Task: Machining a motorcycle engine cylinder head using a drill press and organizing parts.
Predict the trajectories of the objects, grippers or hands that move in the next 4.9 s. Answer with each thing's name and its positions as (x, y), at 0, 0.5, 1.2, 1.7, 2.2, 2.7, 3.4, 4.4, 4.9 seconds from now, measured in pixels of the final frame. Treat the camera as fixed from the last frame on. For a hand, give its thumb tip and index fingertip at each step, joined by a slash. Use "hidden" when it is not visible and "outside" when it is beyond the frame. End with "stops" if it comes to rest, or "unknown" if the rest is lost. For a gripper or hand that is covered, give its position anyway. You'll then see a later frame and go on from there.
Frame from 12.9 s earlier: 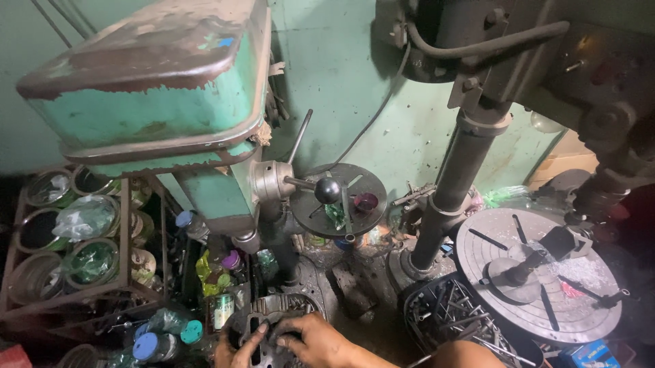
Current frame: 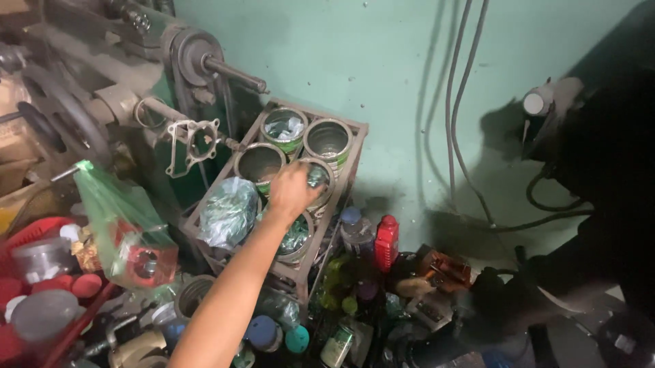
bundle of green packets with yellow band: (316, 177) (306, 178) outside outside outside outside outside outside (348, 197)
left hand: (320, 185)/(307, 170) (282, 182)/(277, 180) outside outside outside outside outside outside unknown

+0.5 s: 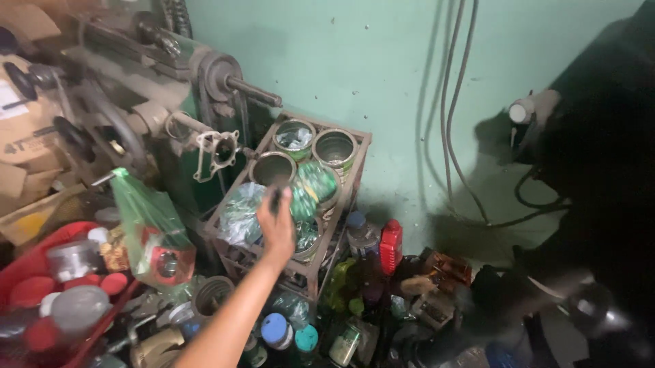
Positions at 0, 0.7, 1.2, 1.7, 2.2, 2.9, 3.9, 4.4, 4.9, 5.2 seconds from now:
bundle of green packets with yellow band: (311, 188) outside outside outside outside outside outside (350, 205) (325, 196) (325, 196)
left hand: (290, 191)/(285, 190) outside outside outside outside outside outside unknown

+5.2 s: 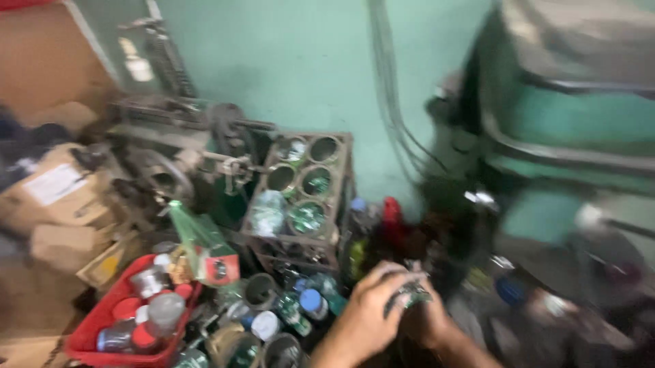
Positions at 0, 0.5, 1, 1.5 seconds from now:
small green parts packet: (411, 294) (479, 342) (507, 364) (500, 364)
left hand: (402, 301)/(420, 275) (465, 336)/(458, 324) (501, 350)/(509, 348) (489, 353)/(500, 359)
right hand: (420, 268)/(400, 282) outside/(483, 339) outside/(497, 335) outside/(512, 360)

